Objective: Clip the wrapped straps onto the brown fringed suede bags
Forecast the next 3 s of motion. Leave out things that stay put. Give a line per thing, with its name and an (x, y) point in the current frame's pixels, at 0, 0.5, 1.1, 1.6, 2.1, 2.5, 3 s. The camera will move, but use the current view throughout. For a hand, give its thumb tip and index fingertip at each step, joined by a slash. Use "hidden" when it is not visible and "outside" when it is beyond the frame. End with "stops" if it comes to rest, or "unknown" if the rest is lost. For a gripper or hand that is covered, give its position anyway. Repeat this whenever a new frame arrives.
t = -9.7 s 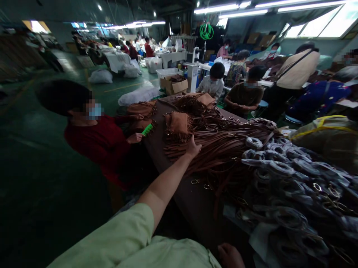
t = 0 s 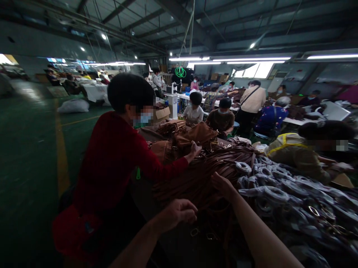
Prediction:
stack of brown fringed suede bags: (199, 136) (222, 176) (233, 181) (230, 200) (230, 219) (212, 217) (210, 217)
left hand: (194, 210)/(195, 209) (198, 168)/(194, 162) (210, 185)/(206, 177) (211, 233)/(208, 236) (197, 216)/(195, 210) (189, 215)/(185, 212) (194, 231)/(193, 233)
right hand: (215, 173)/(212, 174) (220, 186)/(219, 185) (222, 189)/(223, 190) (233, 204)/(235, 206) unknown

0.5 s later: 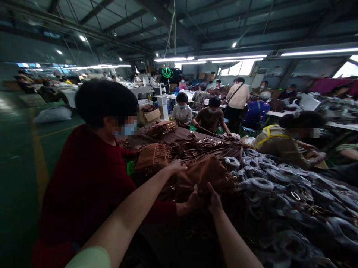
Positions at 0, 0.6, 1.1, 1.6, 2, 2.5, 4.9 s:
stack of brown fringed suede bags: (206, 175) (216, 179) (213, 197) (215, 211) (201, 213) (199, 213) (186, 204)
left hand: (187, 169)/(183, 162) (200, 184)/(196, 176) (202, 234)/(200, 237) (187, 218)/(185, 212) (181, 217)/(177, 215) (186, 233)/(186, 235) (186, 212)/(183, 202)
right hand: (209, 184)/(210, 183) (211, 187)/(213, 188) (222, 200)/(225, 202) unknown

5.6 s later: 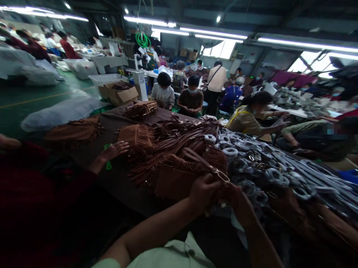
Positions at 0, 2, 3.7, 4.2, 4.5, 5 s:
brown fringed suede bag: (214, 170) (237, 224) (223, 223) (225, 226) (225, 227) (233, 227)
right hand: (231, 190)/(222, 187) (251, 251)/(246, 247) (251, 239)/(243, 231) (252, 237)/(244, 231) (246, 238)/(239, 229) (286, 256)/(284, 257)

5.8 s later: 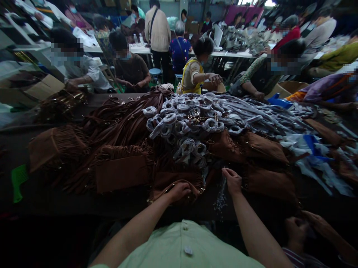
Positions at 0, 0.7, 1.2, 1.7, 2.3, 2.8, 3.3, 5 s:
coiled strap in white wrapping: (186, 150) (186, 150) (186, 150) (186, 150) (187, 149) (188, 152) (178, 182) (166, 181)
left hand: (192, 192)/(192, 192) (188, 191)/(190, 192) (189, 192)/(189, 192) (188, 185)/(187, 186) (183, 158)/(185, 158) (183, 151)/(187, 149) (178, 180)/(175, 175) (190, 180)/(191, 180)
right hand: (224, 170)/(224, 169) (192, 194)/(191, 197) (190, 193)/(190, 195) (193, 188)/(190, 188) (189, 183)/(188, 183) (190, 183)/(188, 183) (190, 183)/(188, 184) (189, 182)/(191, 180)

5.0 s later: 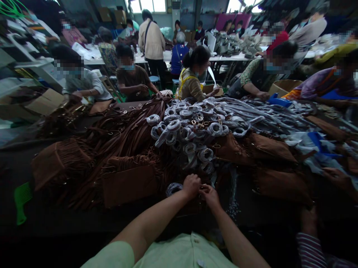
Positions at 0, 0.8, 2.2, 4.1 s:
brown fringed suede bag: (187, 199) (192, 200) (193, 199) (193, 195)
coiled strap in white wrapping: (175, 189) (175, 191) (175, 191) (187, 229)
left hand: (201, 187)/(201, 187) (200, 186)/(202, 184) (201, 188)/(201, 186) (178, 203)/(182, 200)
right hand: (200, 189)/(201, 186) (211, 179)/(212, 178) (201, 187)/(201, 188) (188, 232)/(187, 228)

